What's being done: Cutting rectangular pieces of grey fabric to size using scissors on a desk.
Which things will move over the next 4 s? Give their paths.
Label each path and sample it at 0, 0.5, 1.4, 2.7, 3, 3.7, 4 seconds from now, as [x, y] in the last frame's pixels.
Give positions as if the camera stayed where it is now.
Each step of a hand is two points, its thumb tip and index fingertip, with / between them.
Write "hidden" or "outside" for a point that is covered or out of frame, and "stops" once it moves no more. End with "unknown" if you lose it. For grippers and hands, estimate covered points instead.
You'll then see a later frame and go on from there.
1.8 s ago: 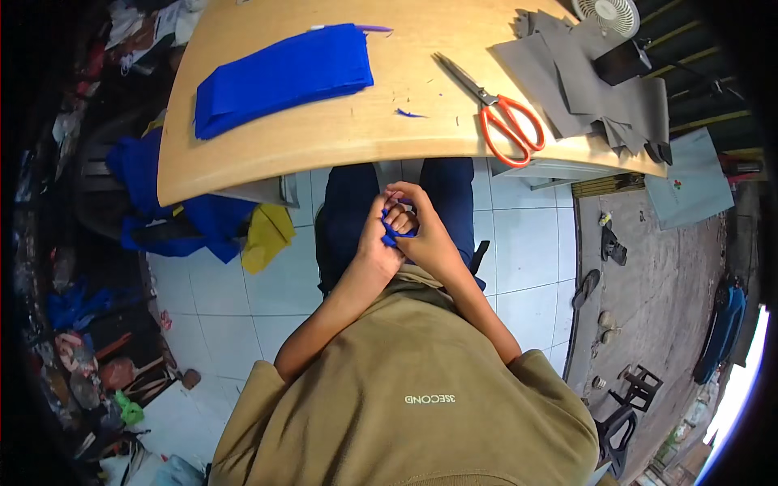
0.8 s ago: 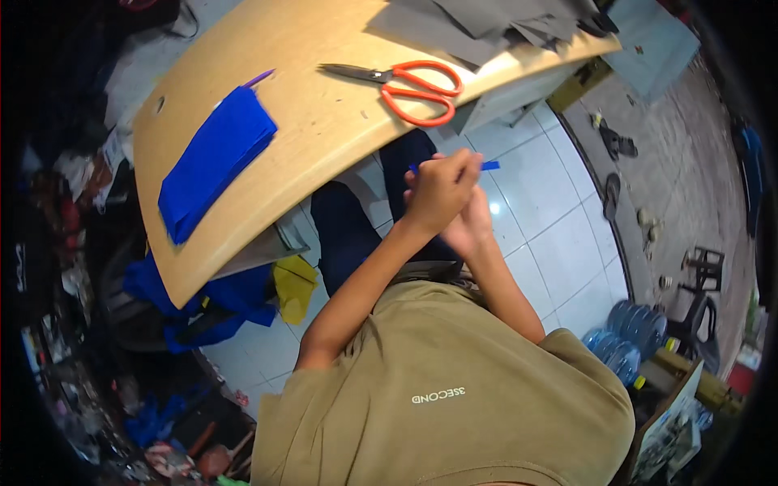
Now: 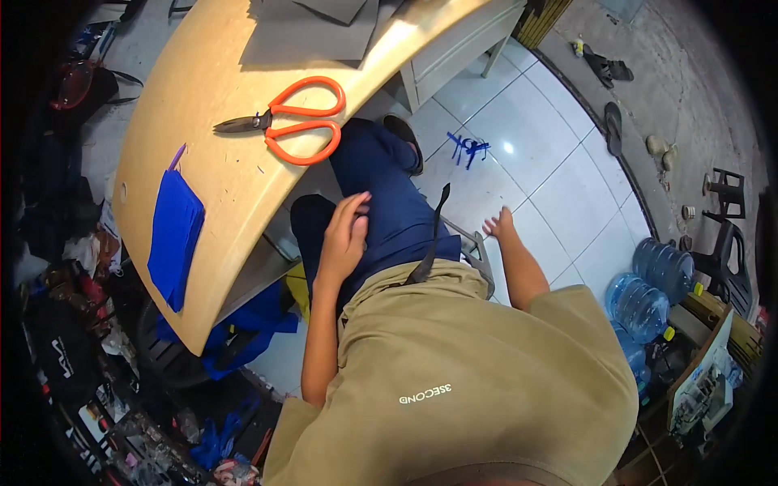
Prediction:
stack of blue fabric pieces: [175, 237] [175, 237] [173, 247] [128, 273] [130, 265] [77, 326] [101, 375]
left hand: [364, 216]/[367, 195] [230, 295]/[231, 285] [175, 244]/[159, 217] [140, 286]/[138, 270] [134, 281]/[137, 265] [94, 329]/[90, 313] [141, 349]/[128, 284]
right hand: [502, 202]/[497, 209] [480, 206]/[479, 205] [280, 226]/[289, 213] [116, 222]/[123, 198] [109, 214]/[124, 196] [63, 242]/[67, 220] [84, 284]/[81, 237]

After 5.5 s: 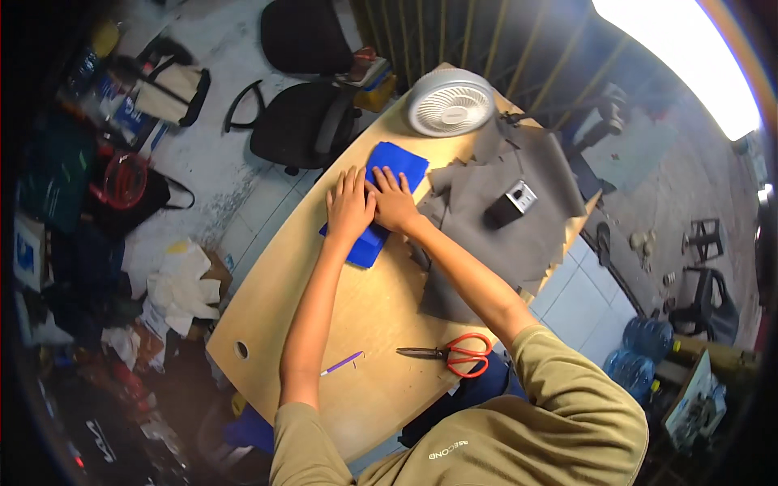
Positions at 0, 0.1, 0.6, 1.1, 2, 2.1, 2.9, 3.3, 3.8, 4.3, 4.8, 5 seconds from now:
stack of blue fabric pieces: [377, 200] [368, 204] [368, 215] stops
orange-handled scissors: [450, 354] [450, 354] [450, 354] [450, 354] [450, 354] [450, 354] [450, 354] [450, 354] [450, 354] [436, 352] [442, 337] [439, 334]
purple pen: [342, 363] [342, 363] [342, 363] [342, 363] [342, 363] [342, 363] [342, 363] [342, 363] [342, 363] [341, 361] [335, 387] [339, 386]
black box-shaped device: [512, 204] [512, 204] [501, 203] [428, 182] [369, 194] stops
left hand: [367, 199]/[359, 173] [365, 210]/[356, 186] [372, 216]/[367, 190] [377, 216]/[371, 189] [356, 212]/[348, 189] [353, 211]/[347, 186] [444, 220]/[442, 197] [477, 203]/[461, 179] [441, 312]/[440, 296] [337, 366]/[327, 356] [340, 382]/[340, 379] [343, 383]/[343, 380]
right hand: [368, 202]/[363, 180] [374, 215]/[368, 200] [486, 214]/[508, 202] [417, 203]/[436, 182] [367, 211]/[386, 188] [368, 213]/[386, 187] [489, 202]/[502, 181] [481, 237]/[493, 212] [480, 236]/[490, 210] [457, 374]/[439, 355] [464, 354]/[450, 330] [458, 347]/[448, 331]

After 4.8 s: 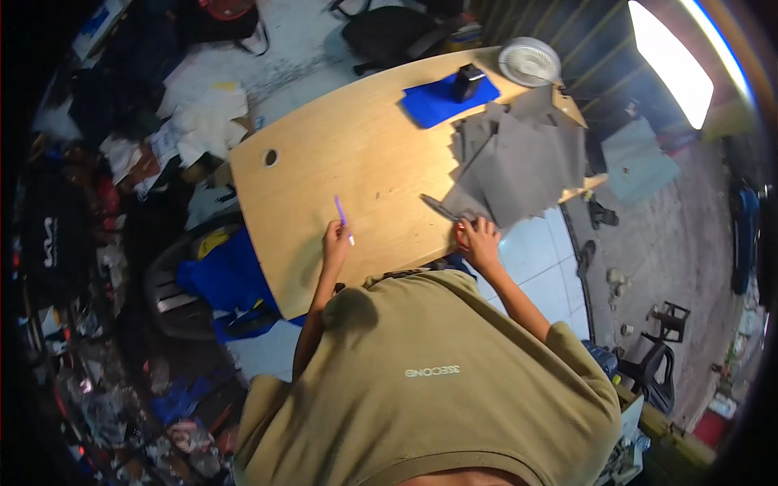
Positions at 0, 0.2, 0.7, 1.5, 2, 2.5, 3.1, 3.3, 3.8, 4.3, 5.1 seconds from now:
orange-handled scissors: [455, 221] [454, 218] [449, 211] [447, 103] [440, 103] stops
purple pen: [344, 220] [349, 220] [335, 222] [328, 259] [360, 211] [433, 107] [436, 114] [442, 103] stops
left hand: [347, 223]/[346, 222] [350, 223]/[351, 222] [341, 223]/[344, 223] [334, 266]/[334, 263] [357, 220]/[356, 220] [428, 101]/[426, 108] [430, 121]/[428, 125] [438, 141]/[434, 135] [440, 160]/[435, 149] stops
right hand: [462, 249]/[463, 219] [460, 240]/[461, 220] [449, 223]/[457, 219] [435, 106]/[442, 102] [422, 125]/[434, 105] [526, 182]/[528, 167] [577, 159]/[587, 158] [581, 162]/[597, 158] stops

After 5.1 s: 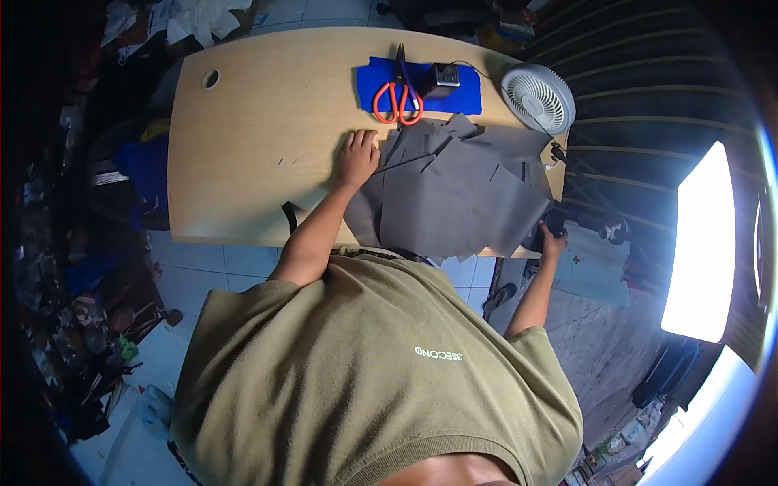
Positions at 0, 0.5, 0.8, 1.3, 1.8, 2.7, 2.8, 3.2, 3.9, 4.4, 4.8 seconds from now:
grey fabric rectangle: hidden hidden hidden hidden hidden hidden hidden hidden [525, 213] [522, 220] [392, 193]
left hand: [373, 147]/[375, 133] [375, 146]/[375, 132] [375, 146]/[375, 133] [375, 145]/[375, 132] [375, 145]/[375, 131] [374, 144]/[376, 131] [374, 145]/[375, 132] [373, 143]/[376, 131] [398, 187]/[394, 156] [359, 177]/[362, 157] [346, 197]/[354, 173]
right hand: [538, 221]/[561, 225] [539, 222]/[562, 227] [538, 222]/[562, 228] [535, 226]/[559, 232] [536, 225]/[559, 230] [536, 226]/[559, 231] [535, 225]/[559, 231] [535, 226]/[558, 230] [510, 226]/[526, 231] [521, 234]/[529, 232] [398, 224]/[405, 200]

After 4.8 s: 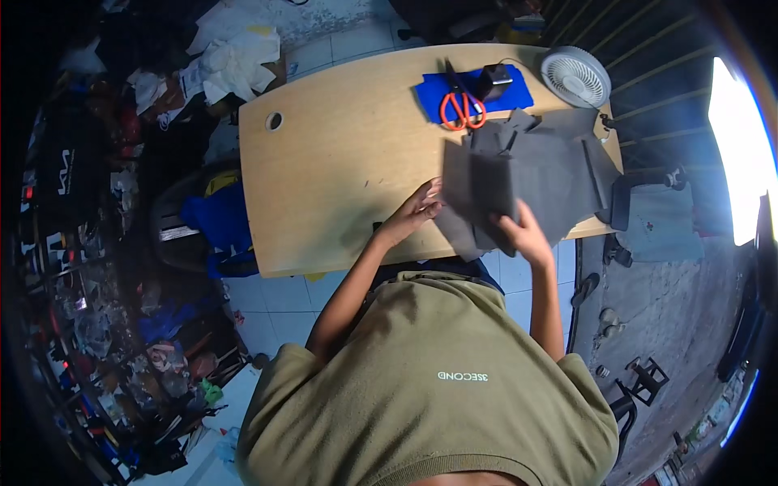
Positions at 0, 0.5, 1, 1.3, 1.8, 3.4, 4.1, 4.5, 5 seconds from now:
grey fabric rectangle: [479, 192] [356, 233] [305, 209] [336, 205] [336, 203] [302, 214] stops
left hand: [438, 204]/[439, 182] [363, 219]/[372, 220] [299, 199]/[301, 192] [317, 198]/[301, 187] [338, 210]/[335, 185] [307, 198]/[339, 192] [322, 175]/[322, 172] [364, 209]/[356, 180] [343, 224]/[338, 196]
right hand: [493, 217]/[492, 195] [375, 238]/[378, 219] [377, 197]/[394, 167] [389, 185]/[399, 158] [372, 212]/[372, 186] [331, 208]/[339, 189] [404, 214]/[410, 190] [397, 206]/[401, 183] [401, 205]/[402, 187]

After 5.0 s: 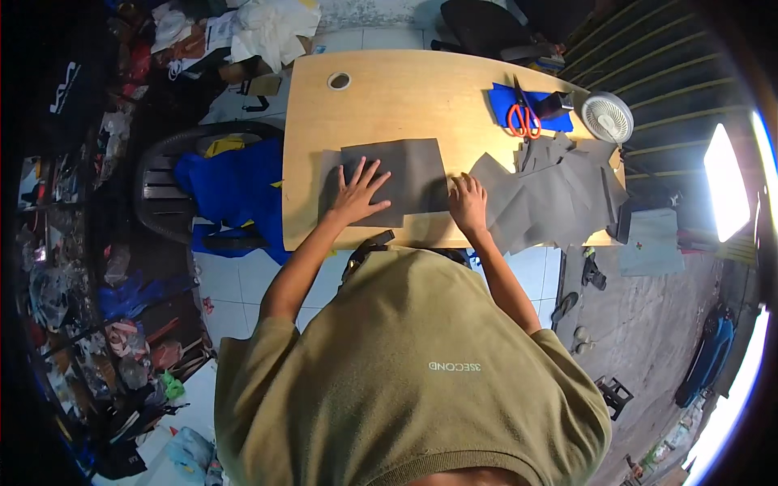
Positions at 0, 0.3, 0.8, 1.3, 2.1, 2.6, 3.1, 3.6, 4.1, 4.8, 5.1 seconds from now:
grey fabric rectangle: [365, 188] [363, 187] [364, 192] [380, 195] [392, 181] stops
left hand: [385, 203]/[386, 173] [328, 183]/[311, 176] [332, 198]/[326, 194] [353, 206]/[363, 174] [354, 183]/[348, 185] [354, 184]/[348, 188] [353, 183]/[346, 187] [354, 184]/[347, 189] [355, 183]/[345, 187] [380, 190]/[371, 164] [377, 188]/[364, 163]
right hand: [449, 194]/[452, 177] [406, 189]/[417, 186] [399, 181]/[408, 186] [430, 160]/[397, 159] [424, 156]/[428, 147] [427, 165]/[432, 152] stops

